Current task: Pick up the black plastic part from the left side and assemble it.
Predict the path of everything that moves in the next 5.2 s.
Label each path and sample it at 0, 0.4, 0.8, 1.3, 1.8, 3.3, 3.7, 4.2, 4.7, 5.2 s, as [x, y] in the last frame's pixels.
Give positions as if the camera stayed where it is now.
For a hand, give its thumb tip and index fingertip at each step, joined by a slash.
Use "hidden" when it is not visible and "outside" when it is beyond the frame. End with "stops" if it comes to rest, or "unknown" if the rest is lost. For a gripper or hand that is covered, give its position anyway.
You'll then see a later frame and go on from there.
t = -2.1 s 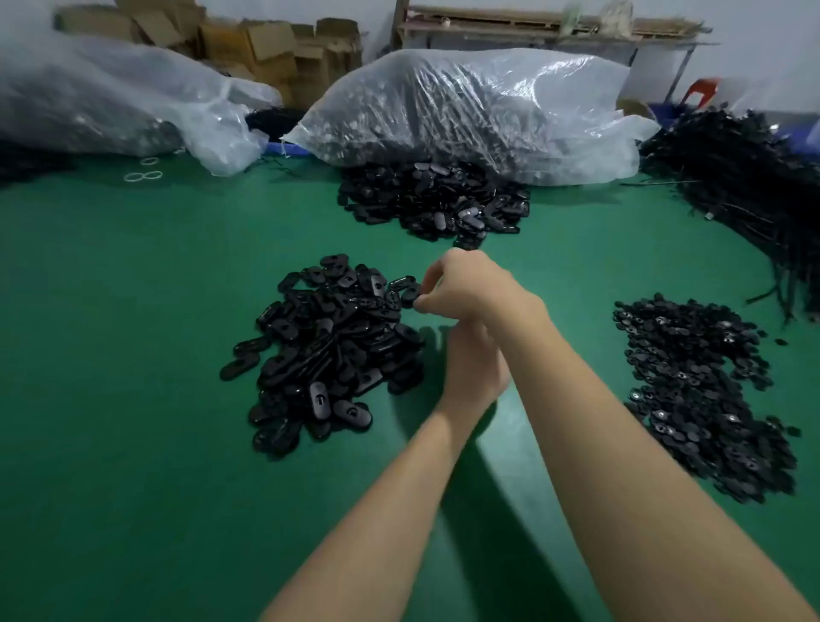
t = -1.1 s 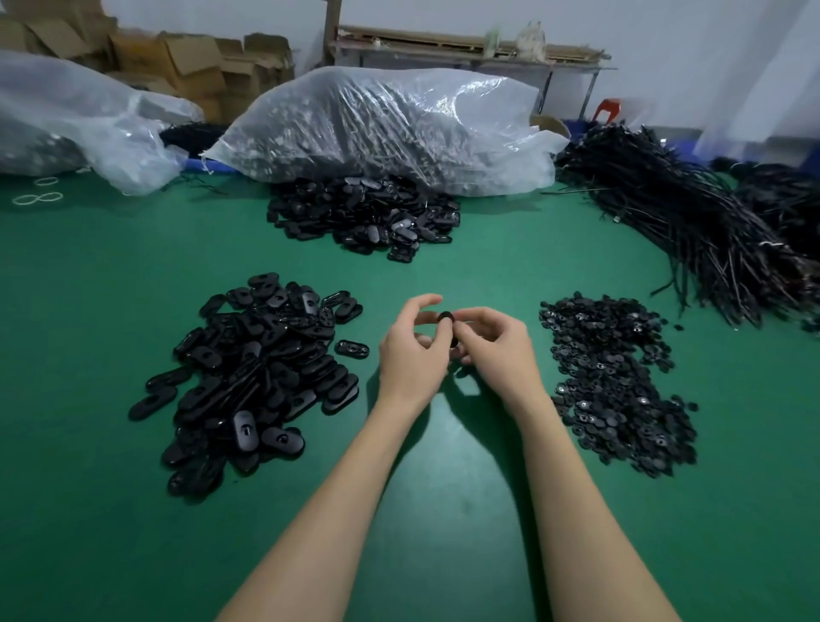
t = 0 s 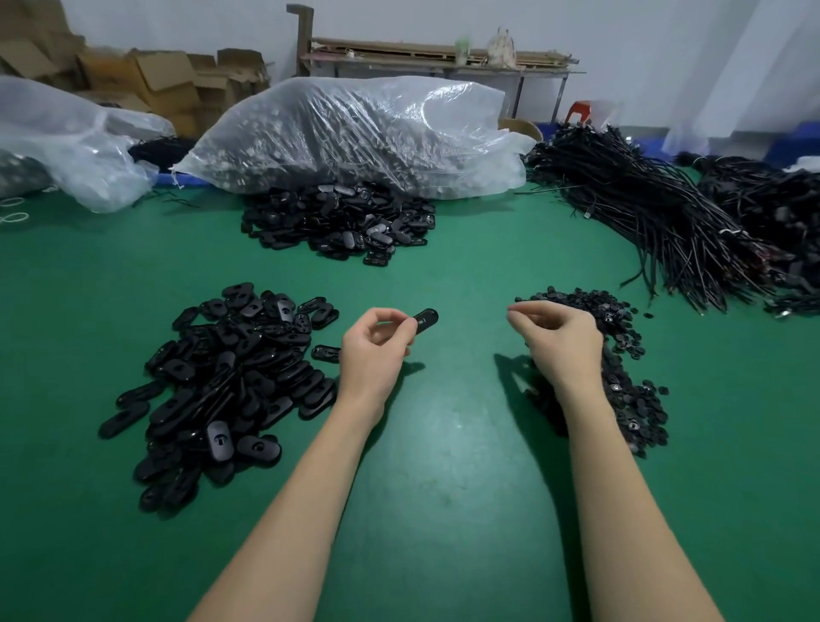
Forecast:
black oval plastic shell: [424, 319] [421, 314] [427, 320] [432, 321] [428, 320] [427, 321] [430, 322] [430, 324] [428, 333] [429, 343]
left hand: [411, 322]/[408, 322] [418, 325]/[414, 306] [431, 330]/[424, 330] [435, 328]/[426, 311] [408, 312]/[422, 307] [419, 323]/[419, 311] [420, 323]/[422, 314] [423, 328]/[428, 320] [425, 341]/[429, 331] [424, 348]/[428, 341]
right hand: [511, 310]/[509, 309] [435, 323]/[437, 321] [434, 324]/[436, 322] [442, 321]/[445, 320] [440, 324]/[444, 323] [434, 324]/[437, 323] [434, 327]/[437, 325] [431, 325]/[439, 323] [433, 338]/[435, 336] [433, 346]/[443, 347]

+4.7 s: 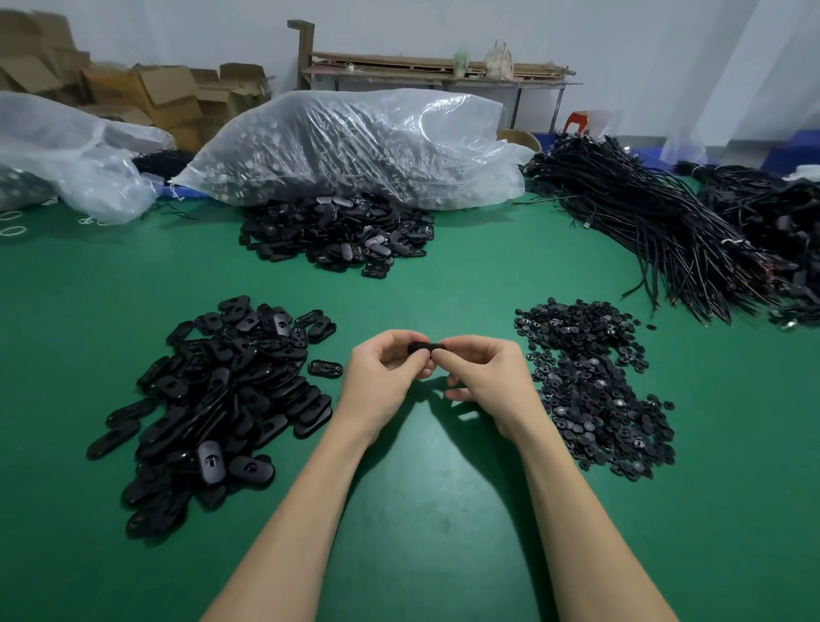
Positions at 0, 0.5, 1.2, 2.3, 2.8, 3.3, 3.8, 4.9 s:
black oval plastic shell: [427, 348] [428, 357] [441, 338] hidden hidden hidden hidden hidden
black oval plastic shell: [325, 368] [325, 368] [325, 368] [325, 368] [318, 362] [438, 317] [428, 341] [438, 341]
left hand: [423, 355]/[427, 345] [423, 362]/[427, 355] [433, 340]/[440, 338] [428, 340]/[421, 321] unknown
right hand: [431, 352]/[434, 351] [432, 361]/[441, 362] [447, 341]/[451, 336] [438, 317]/[434, 317] [346, 355]/[339, 352] [447, 321]/[440, 316] [522, 345]/[519, 331] [457, 344]/[457, 336]

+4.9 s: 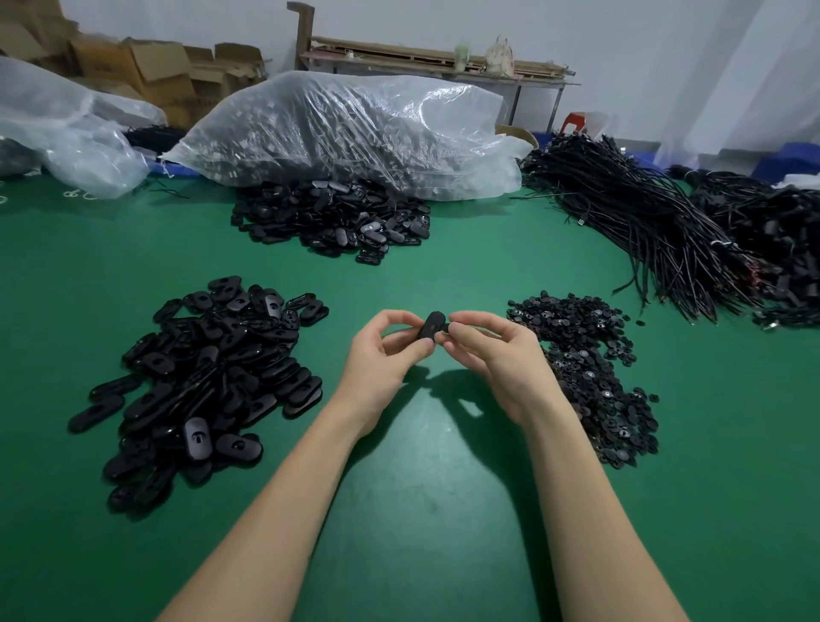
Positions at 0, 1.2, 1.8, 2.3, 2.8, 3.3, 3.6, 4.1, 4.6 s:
black oval plastic shell: [432, 326] [436, 323] [439, 328] [438, 332] [430, 333] [430, 340] [433, 342] [430, 332] [412, 285]
left hand: [432, 344]/[424, 323] [427, 329]/[424, 316] [432, 334]/[433, 316] [432, 336]/[436, 321] [428, 343]/[431, 332] [428, 348]/[431, 339] [427, 348]/[431, 340] [430, 339]/[432, 325] [420, 284]/[400, 270]
right hand: [451, 330]/[451, 323] [455, 329]/[455, 322] [452, 327]/[473, 315] [444, 332]/[459, 326] [439, 340]/[444, 338] [437, 347]/[445, 346] [437, 348]/[447, 348] [447, 334]/[447, 331] [445, 340]/[442, 342]

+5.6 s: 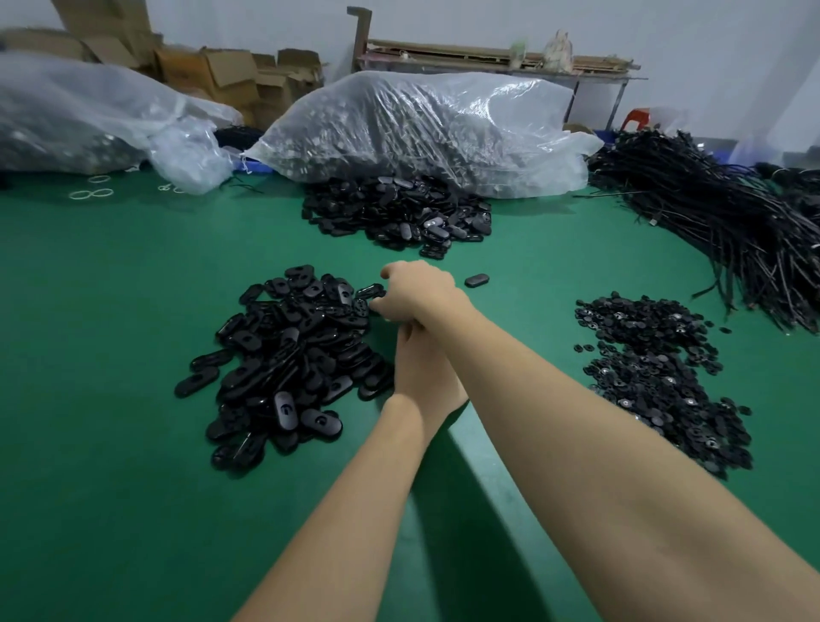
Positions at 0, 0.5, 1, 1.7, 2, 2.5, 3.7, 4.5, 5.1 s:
black oval plastic shell: hidden [380, 307] [504, 333] [510, 329] [511, 326] [499, 317] [505, 323] [504, 333] [510, 337]
right hand: [381, 299]/[387, 289] [376, 301]/[393, 283] [499, 329]/[505, 322] [584, 346]/[580, 344] [540, 316]/[544, 316] [523, 324]/[522, 318] [510, 327]/[520, 327] [512, 337]/[520, 332] [516, 344]/[525, 343]

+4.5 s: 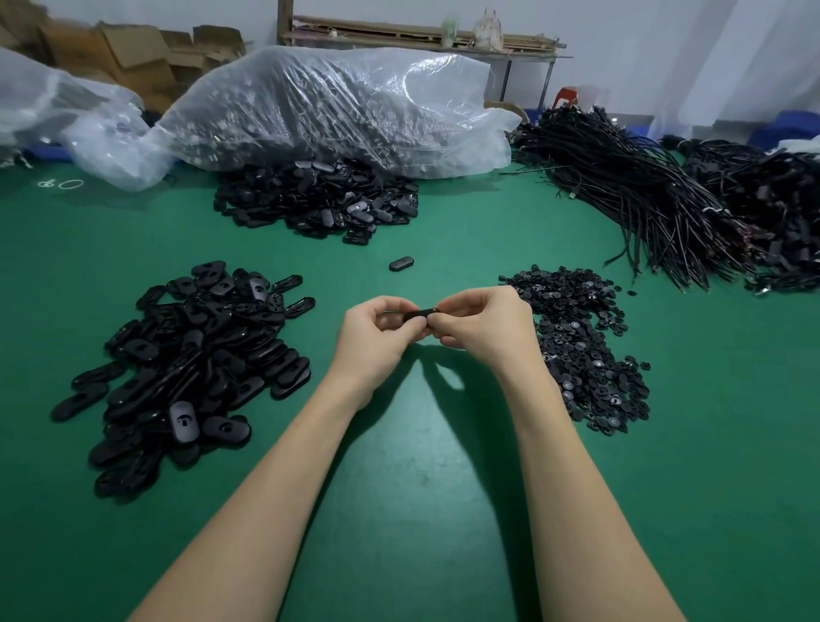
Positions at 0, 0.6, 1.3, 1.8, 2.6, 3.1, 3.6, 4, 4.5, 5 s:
black oval plastic shell: [422, 314] [427, 319] [423, 317] [415, 280] [400, 266] stops
black oval plastic shell: [300, 308] [300, 308] [300, 308] [300, 308] [300, 308] [300, 308] [386, 272] [429, 317] [437, 323] [419, 312]
left hand: [422, 323]/[418, 313] [429, 326]/[425, 318] [423, 321]/[421, 315] [413, 287]/[411, 273] [417, 326]/[401, 300] unknown
right hand: [431, 318]/[437, 312] [435, 324]/[443, 323] [430, 322]/[439, 322] [435, 303]/[431, 298] [435, 311]/[427, 308] [326, 297]/[303, 285] [397, 276]/[388, 269] [440, 304]/[442, 299] [513, 318]/[509, 317] [459, 297]/[456, 296]

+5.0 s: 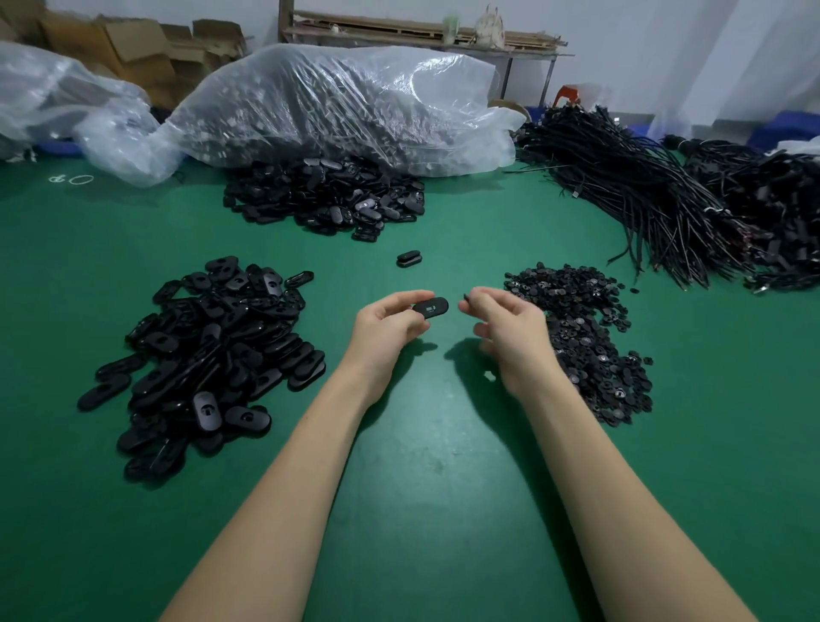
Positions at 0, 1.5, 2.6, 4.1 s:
black oval plastic shell: [430, 308] [434, 298] [432, 311] [413, 257]
left hand: [423, 323]/[438, 301] [425, 300]/[418, 295] [431, 317]/[435, 308] [413, 258]/[406, 248]
right hand: [469, 293]/[466, 293] [443, 301]/[446, 304] [440, 312]/[446, 313] [456, 290]/[458, 287]

